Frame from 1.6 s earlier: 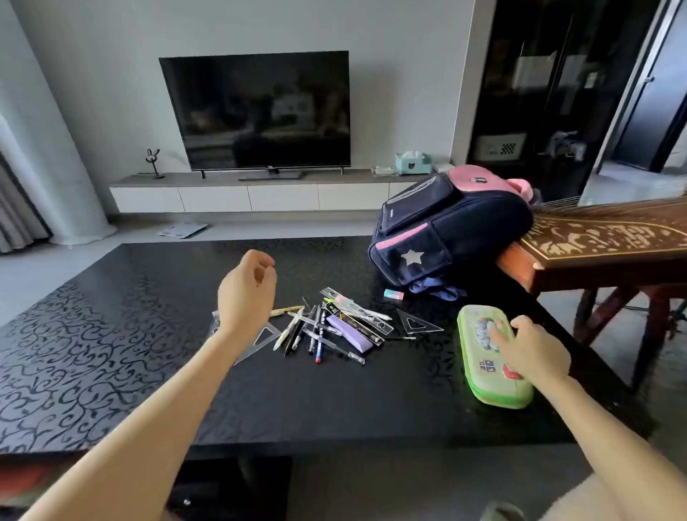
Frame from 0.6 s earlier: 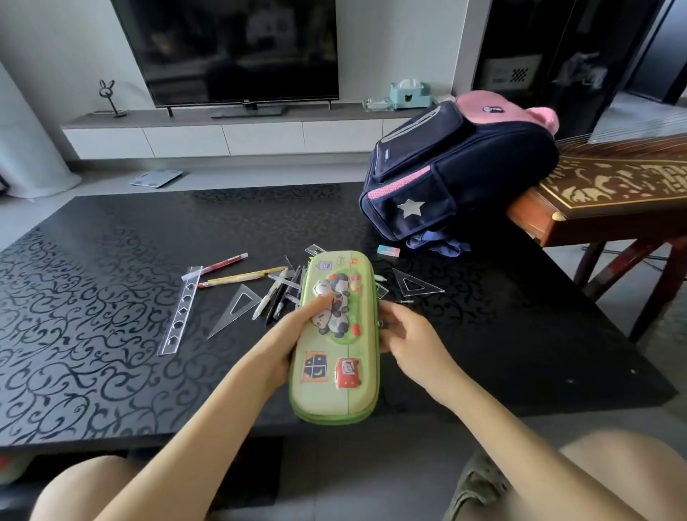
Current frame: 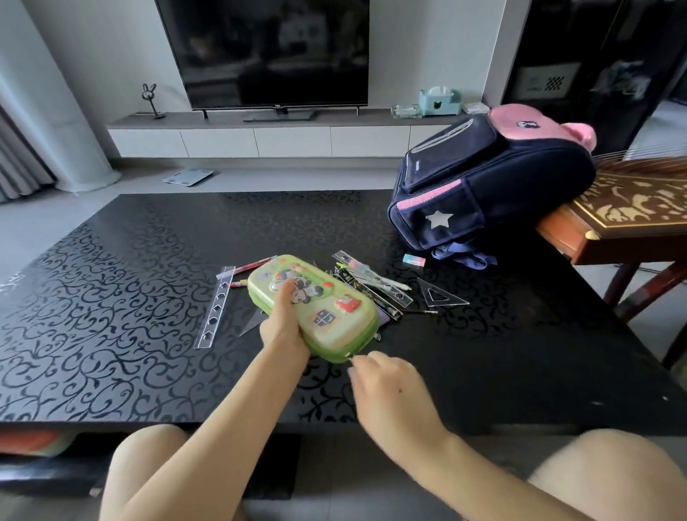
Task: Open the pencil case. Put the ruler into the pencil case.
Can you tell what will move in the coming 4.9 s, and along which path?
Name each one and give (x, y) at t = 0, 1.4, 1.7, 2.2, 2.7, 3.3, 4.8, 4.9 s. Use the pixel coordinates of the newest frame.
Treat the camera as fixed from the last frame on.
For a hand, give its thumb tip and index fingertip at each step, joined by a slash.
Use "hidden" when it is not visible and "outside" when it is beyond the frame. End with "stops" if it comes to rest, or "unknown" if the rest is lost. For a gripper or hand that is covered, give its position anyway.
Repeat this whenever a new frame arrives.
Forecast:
green pencil case: (312, 306) (356, 376) (356, 356) (354, 350) (353, 350) (353, 350) (348, 353) (348, 354)
clear stencil ruler: (216, 307) (216, 307) (216, 307) (216, 307) (217, 299) (301, 310) (332, 394) (333, 394)
clear stencil ruler: (370, 277) (370, 277) (370, 277) (357, 259) (362, 241) (321, 265) (339, 397) (340, 397)
left hand: (303, 277)/(303, 293) (321, 392)/(340, 341) (319, 299)/(317, 309) (296, 295)/(297, 293) (218, 325)/(199, 327) (284, 311)/(298, 322) (318, 328)/(320, 327) (318, 328)/(320, 328)
right hand: (359, 391)/(362, 392) (396, 397)/(376, 339) (391, 297)/(390, 306) (394, 286)/(398, 283) (394, 272)/(398, 275) (319, 308)/(323, 313) (372, 402)/(361, 399) (374, 393)/(362, 387)

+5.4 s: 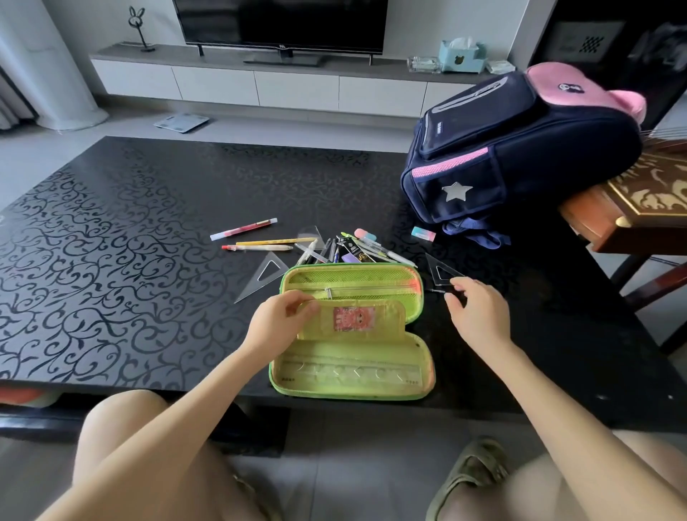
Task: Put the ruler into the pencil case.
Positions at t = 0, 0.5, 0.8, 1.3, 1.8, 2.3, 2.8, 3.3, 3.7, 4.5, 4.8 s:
small clear set square: (441, 273) (448, 265) (388, 327) (372, 365) hidden hidden hidden hidden hidden hidden hidden
long clear set square: (265, 274) (265, 274) (265, 274) (270, 272) (258, 295) (222, 297) (228, 330) (231, 345) (332, 359) hidden hidden
clear protractor: (309, 238) (309, 238) (309, 238) (309, 238) (309, 238) (302, 231) (302, 224) (316, 203) (376, 247) (370, 367) (370, 367)
left hand: (317, 301)/(317, 303) (313, 300)/(310, 289) (302, 303)/(298, 289) (263, 290)/(258, 277) (231, 327)/(233, 321) (222, 329)/(217, 314) (226, 413)/(224, 348) (179, 367)/(217, 343) (314, 348)/(331, 347) (309, 283)/(289, 272) (311, 278)/(315, 261)
right hand: (450, 293)/(451, 280) (454, 272)/(456, 272) (384, 332)/(380, 327) (355, 344)/(362, 340) (330, 235)/(341, 250) (306, 247)/(308, 245) (314, 237)/(315, 237) (329, 202)/(333, 202) (384, 250)/(388, 251) (425, 340)/(393, 331) (418, 299)/(416, 279)

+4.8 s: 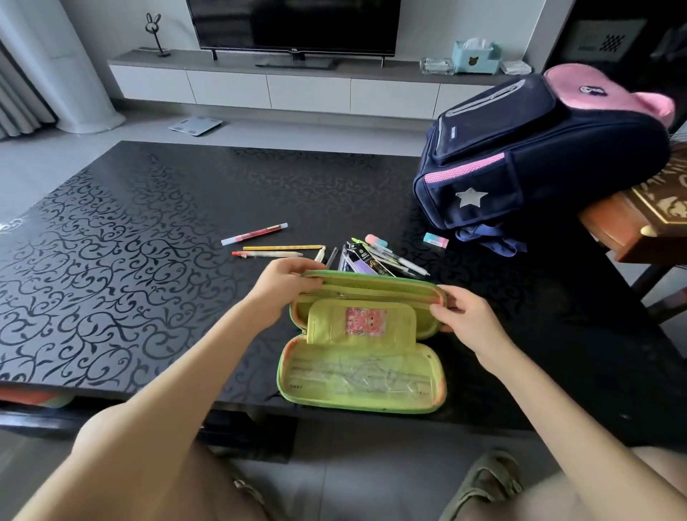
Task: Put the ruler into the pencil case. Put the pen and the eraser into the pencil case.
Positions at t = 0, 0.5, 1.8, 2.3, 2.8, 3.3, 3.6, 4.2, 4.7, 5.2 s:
green pencil case: (364, 342) (309, 361) (312, 356) (319, 357) (305, 353) (310, 352) (313, 352) stops
black capped gel pen: hidden (344, 290) (379, 253) (317, 286) (265, 312) (267, 357) (281, 358) (297, 353) stops
left hand: (320, 286)/(325, 269) (249, 339)/(260, 311) (278, 292)/(279, 276) (289, 312)/(281, 304) (277, 321)/(282, 333) (205, 385)/(239, 360) (237, 383)/(254, 368) (268, 321)/(273, 315) (291, 307)/(282, 305) (287, 313)/(286, 308)
right hand: (430, 309)/(428, 289) (398, 306)/(389, 291) (414, 271)/(403, 263) (337, 302)/(338, 303) (311, 356)/(310, 347) (354, 358)/(349, 360) (351, 362)/(347, 363) (301, 315)/(318, 320) (312, 308)/(318, 318) (390, 256)/(394, 258)

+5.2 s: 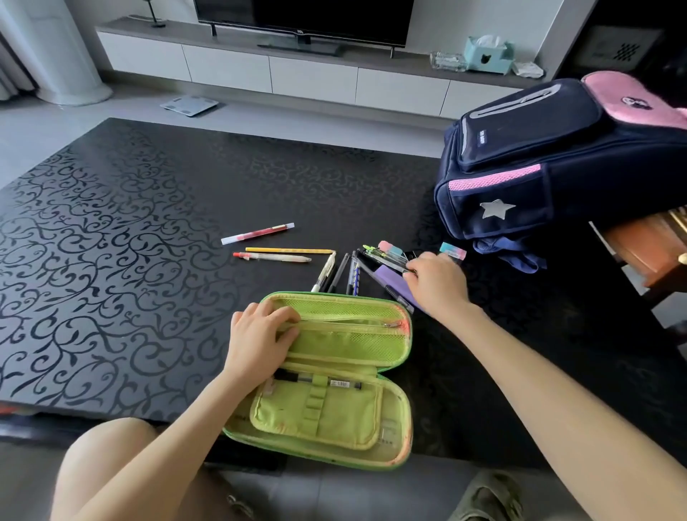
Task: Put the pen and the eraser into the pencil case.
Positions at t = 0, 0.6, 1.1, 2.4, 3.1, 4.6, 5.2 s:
black pen refill packet: hidden hidden (332, 274) (337, 356) (337, 356) hidden hidden
black pen refill packet: hidden hidden hidden (342, 264) (330, 339) hidden hidden
black pen refill packet: (444, 303) (444, 303) (444, 303) (444, 303) (430, 286) (333, 358) (333, 358)
slim purple case: (395, 284) (395, 284) (395, 284) (395, 284) (395, 284) (396, 285) (390, 305)
left hand: (295, 327)/(294, 321) (297, 328)/(298, 321) (297, 337)/(297, 329) (300, 340)/(297, 335) (302, 330)/(298, 324) (291, 320)/(293, 326) (305, 317)/(311, 316)
right hand: (409, 268)/(412, 270) (408, 259)/(405, 265) (327, 252)/(325, 263) (368, 277)/(371, 293) (458, 287)/(462, 279) (411, 289)/(408, 277) (417, 327)/(415, 307)

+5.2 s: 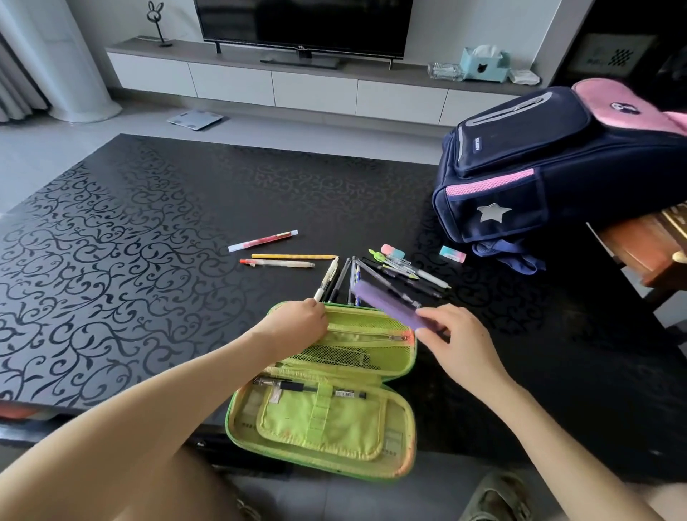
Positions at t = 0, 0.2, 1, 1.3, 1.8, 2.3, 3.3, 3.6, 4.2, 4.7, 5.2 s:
slim purple case: (391, 306) (382, 351) (333, 332) stops
thin black pen refill: (464, 334) (464, 334) (443, 330) (446, 322) hidden hidden hidden hidden hidden hidden hidden
green and white pen: (392, 263) (392, 263) (392, 263) (392, 263) (392, 263) (392, 263) (392, 255) (344, 320) hidden hidden hidden
left hand: (309, 320)/(315, 319) (305, 317)/(313, 320) (312, 335)/(312, 319) (328, 343)/(322, 330) (329, 335)/(318, 325) (329, 332)/(327, 316) (312, 340)/(314, 340) (313, 344)/(314, 343) (306, 329)/(311, 333) (304, 327)/(309, 334) (325, 293)/(328, 301)
right hand: (418, 327)/(415, 308) (409, 365)/(402, 345) (453, 331)/(466, 325) (449, 324)/(455, 333) (348, 323)/(351, 325) (429, 282)/(427, 279) (408, 267)/(406, 265) (366, 309)/(353, 307) (370, 326)/(349, 318) (396, 333)/(397, 335) (409, 301)/(421, 298)

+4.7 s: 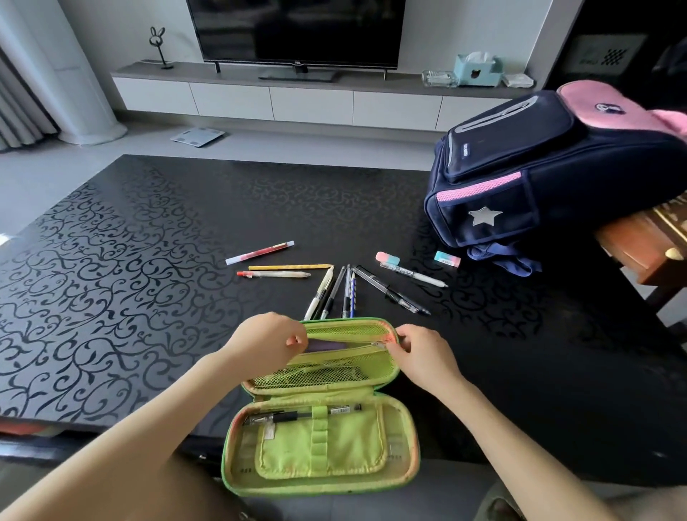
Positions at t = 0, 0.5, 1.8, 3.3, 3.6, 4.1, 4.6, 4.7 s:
black capped gel pen: (385, 291) (387, 286) (290, 389) (330, 422) stops
pen refill with black grip: (394, 291) (392, 285) (377, 357) (375, 332) (385, 313) (344, 267) (361, 280) (366, 280)
black pen barrel: hidden hidden (377, 275) (377, 275) (377, 275) (374, 267) (415, 253) (417, 249)
left hand: (299, 336)/(304, 342) (319, 302)/(322, 310) (265, 383)/(270, 379) (366, 346)/(372, 341) (392, 311)/(402, 329) (344, 275)/(346, 285) (348, 297)/(360, 303) (352, 299)/(362, 307)
right hand: (390, 339)/(392, 341) (404, 307)/(417, 304) (381, 378)/(375, 385) (373, 356)/(364, 372) (387, 310)/(363, 336) (375, 275)/(384, 272) (399, 253)/(386, 258) (404, 253)/(391, 259)

